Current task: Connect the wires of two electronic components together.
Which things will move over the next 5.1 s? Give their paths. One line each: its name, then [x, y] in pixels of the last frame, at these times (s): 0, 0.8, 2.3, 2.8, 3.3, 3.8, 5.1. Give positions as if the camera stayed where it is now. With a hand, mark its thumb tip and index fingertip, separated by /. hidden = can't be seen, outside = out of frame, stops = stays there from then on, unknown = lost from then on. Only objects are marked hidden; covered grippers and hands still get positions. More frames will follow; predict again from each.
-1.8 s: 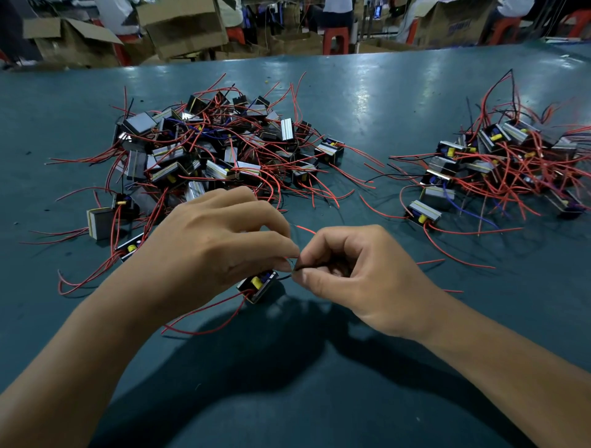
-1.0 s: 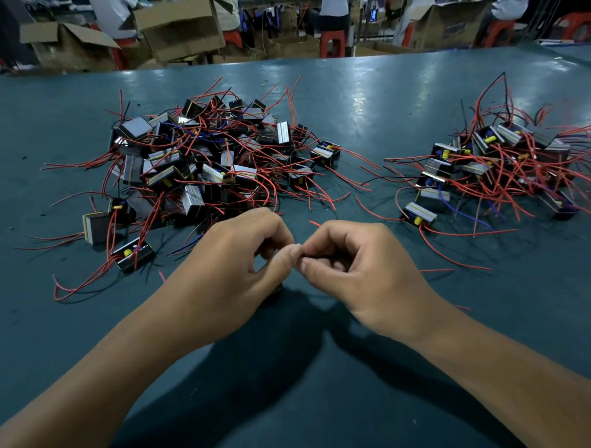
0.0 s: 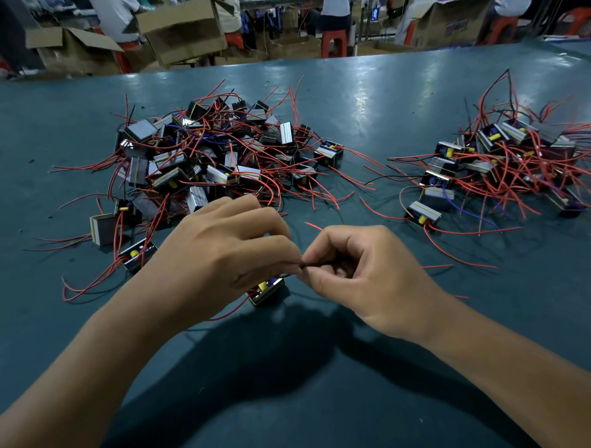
left hand: [300, 256]/[290, 255] [288, 230]/[271, 261] [291, 235]/[286, 248] [302, 238]/[296, 250] [309, 238]/[303, 246] [300, 233]/[288, 243] [296, 253]/[290, 252]
right hand: [298, 275]/[307, 277] [296, 276]/[306, 279] [313, 232]/[305, 238] [303, 232]/[303, 238] [306, 232]/[309, 240] [298, 252]/[300, 256] [293, 268]/[296, 267]

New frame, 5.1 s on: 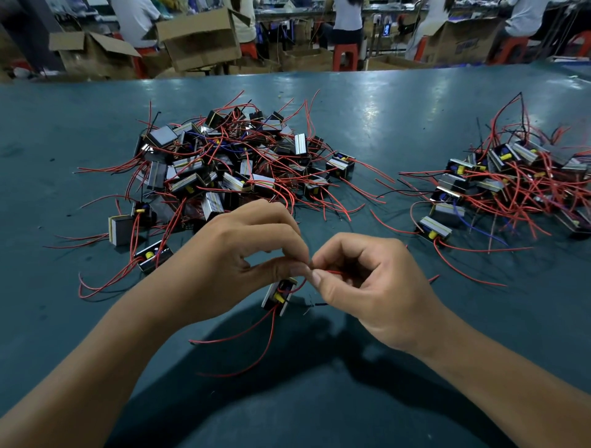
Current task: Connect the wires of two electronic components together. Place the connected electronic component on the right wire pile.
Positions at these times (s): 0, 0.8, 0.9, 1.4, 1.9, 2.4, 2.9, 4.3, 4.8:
black and silver wired module: [280, 295] [288, 291] [285, 292] [287, 294] [288, 290] [288, 289] [288, 288] [326, 250] hidden
black and silver wired module: hidden hidden hidden hidden hidden [362, 289] [375, 264] hidden hidden
left hand: [312, 263]/[305, 262] [301, 253]/[311, 244] [304, 258]/[312, 241] [318, 249]/[305, 257] [316, 248]/[319, 259] [311, 258]/[311, 262] [314, 263]/[303, 257] [285, 264]/[299, 250] [312, 274]/[315, 264]
right hand: [308, 278]/[310, 277] [321, 256]/[324, 265] [318, 263]/[321, 269] [315, 268]/[317, 272] [316, 261]/[319, 268] [325, 249]/[327, 255] [328, 258]/[333, 254] [319, 261]/[340, 252] [453, 135]/[471, 115]

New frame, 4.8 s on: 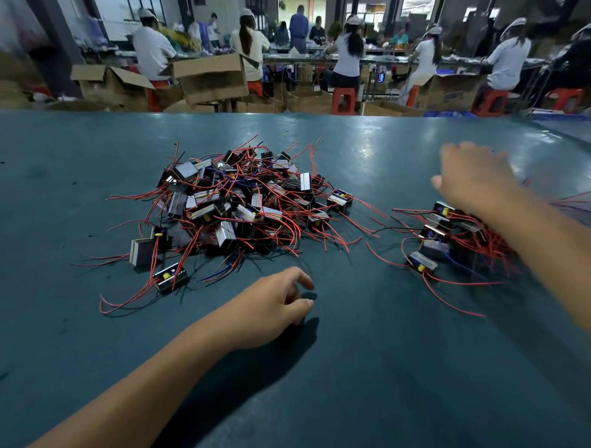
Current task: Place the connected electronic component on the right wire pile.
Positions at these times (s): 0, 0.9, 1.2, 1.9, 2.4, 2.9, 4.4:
black and silver wired module: [343, 197] [353, 164] [342, 166] [330, 305] [345, 296] [343, 301] [332, 297]
black and silver wired module: [170, 278] [170, 278] [172, 277] [132, 202] [265, 305] [268, 312] [267, 312]
left hand: [313, 298]/[315, 289] [293, 267]/[290, 269] [174, 267]/[162, 252] [147, 199]/[123, 205] [271, 316]/[260, 299] [283, 314]/[287, 291] [275, 321]/[281, 305]
right hand: [437, 181]/[451, 165] [356, 164]/[374, 171] [359, 164]/[358, 164] [341, 309]/[335, 297] [353, 298]/[351, 289] [314, 313]/[310, 284] [330, 283]/[333, 287]

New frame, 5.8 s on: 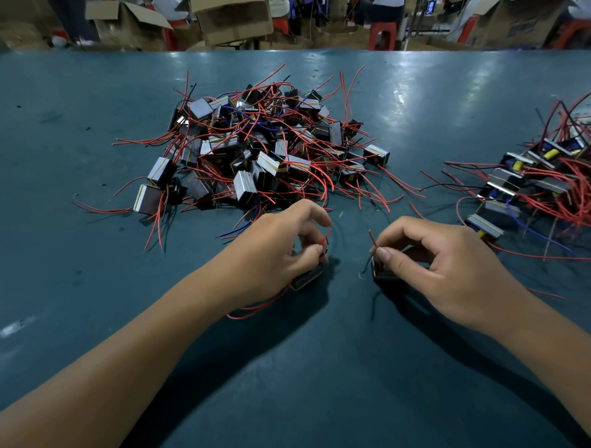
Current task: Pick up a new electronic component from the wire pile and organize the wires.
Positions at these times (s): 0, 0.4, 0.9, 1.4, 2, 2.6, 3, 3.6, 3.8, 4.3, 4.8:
black and silver wired module: [384, 268] [384, 280] [394, 268] [391, 267] [387, 266] [391, 264] [395, 263] [392, 269] [391, 271] [400, 265] [419, 260]
black and silver wired module: [307, 275] [321, 279] [313, 275] [324, 274] [320, 256] [328, 266] hidden hidden hidden [334, 275] [329, 254]
left hand: [324, 246]/[332, 229] [338, 248]/[351, 218] [325, 240]/[326, 225] [381, 293]/[360, 272] [341, 254]/[351, 251] [367, 279]/[375, 233] [381, 274]/[363, 237] [387, 265]/[375, 278] [373, 276]/[370, 283] [358, 277]/[370, 276] [377, 240]/[370, 249]
right hand: [378, 252]/[381, 258] [359, 247]/[341, 224] [351, 277]/[358, 275] [356, 260]/[359, 262] [387, 264]/[383, 251] [370, 270]/[375, 251] [372, 264]/[372, 262] [375, 264]/[377, 260] [378, 259]/[380, 259] [392, 240]/[394, 234] [381, 255]/[379, 252]

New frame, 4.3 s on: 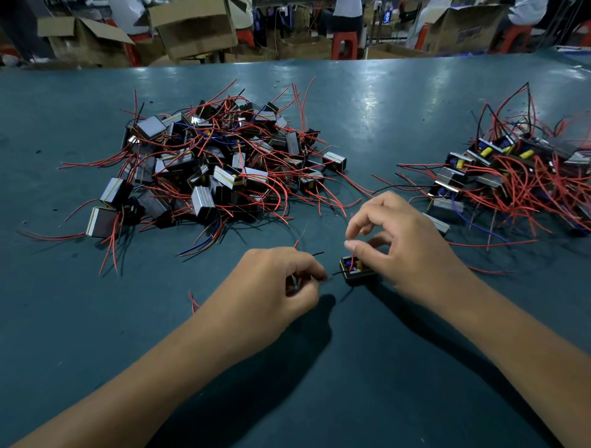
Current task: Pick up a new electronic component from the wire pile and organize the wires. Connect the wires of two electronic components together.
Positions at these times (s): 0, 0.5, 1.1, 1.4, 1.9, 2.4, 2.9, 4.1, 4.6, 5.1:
black and silver wired module: [356, 268] [371, 262] [382, 253] hidden hidden hidden hidden hidden hidden hidden
black and silver wired module: [293, 284] [282, 264] hidden hidden hidden hidden hidden [304, 282] [300, 291] [300, 294]
left hand: [316, 284]/[327, 282] [326, 247]/[322, 256] [311, 260]/[311, 242] [303, 251]/[305, 254] [311, 250]/[312, 257] [313, 250]/[312, 253] [312, 255]/[314, 257] [307, 248]/[309, 250] [313, 262]/[315, 251] [313, 251]/[309, 252]
right hand: [347, 244]/[348, 239] [335, 260]/[334, 257] [346, 245]/[351, 252] [340, 245]/[338, 249] [323, 244]/[324, 249] [318, 242]/[320, 249] [321, 244]/[323, 253] [317, 248]/[321, 256] [316, 266]/[319, 270] [321, 265]/[325, 268]

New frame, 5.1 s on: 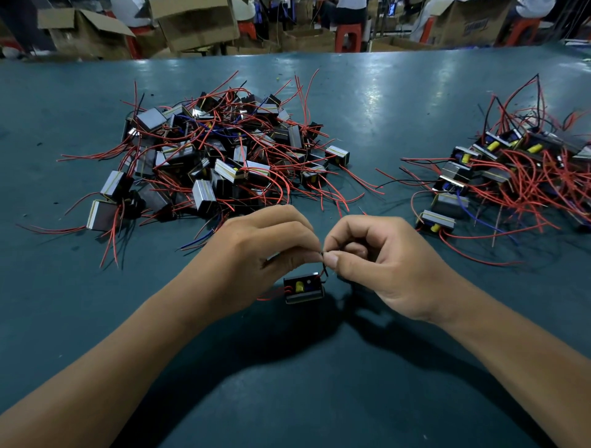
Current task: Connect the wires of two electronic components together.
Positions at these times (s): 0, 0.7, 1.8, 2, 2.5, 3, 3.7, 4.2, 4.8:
black and silver wired module: hidden hidden hidden hidden hidden [351, 258] [358, 270] [358, 287] [351, 286]
black and silver wired module: [303, 288] [305, 291] [309, 299] [308, 300] [310, 299] [304, 295] [297, 295] [295, 282] [297, 284]
left hand: [317, 245]/[312, 246] [316, 250]/[323, 239] [316, 261]/[312, 278] [315, 255]/[311, 271] [335, 269]/[327, 269] [304, 258]/[302, 258] [315, 254]/[315, 261] [311, 245]/[313, 250] [316, 246]/[315, 255]
right hand: [324, 259]/[329, 263] [328, 255]/[330, 258] [316, 265]/[318, 266] [319, 262]/[322, 265] [324, 253]/[328, 259] [349, 226]/[339, 230] [327, 226]/[330, 231] [330, 239]/[329, 238] [319, 240]/[320, 244]

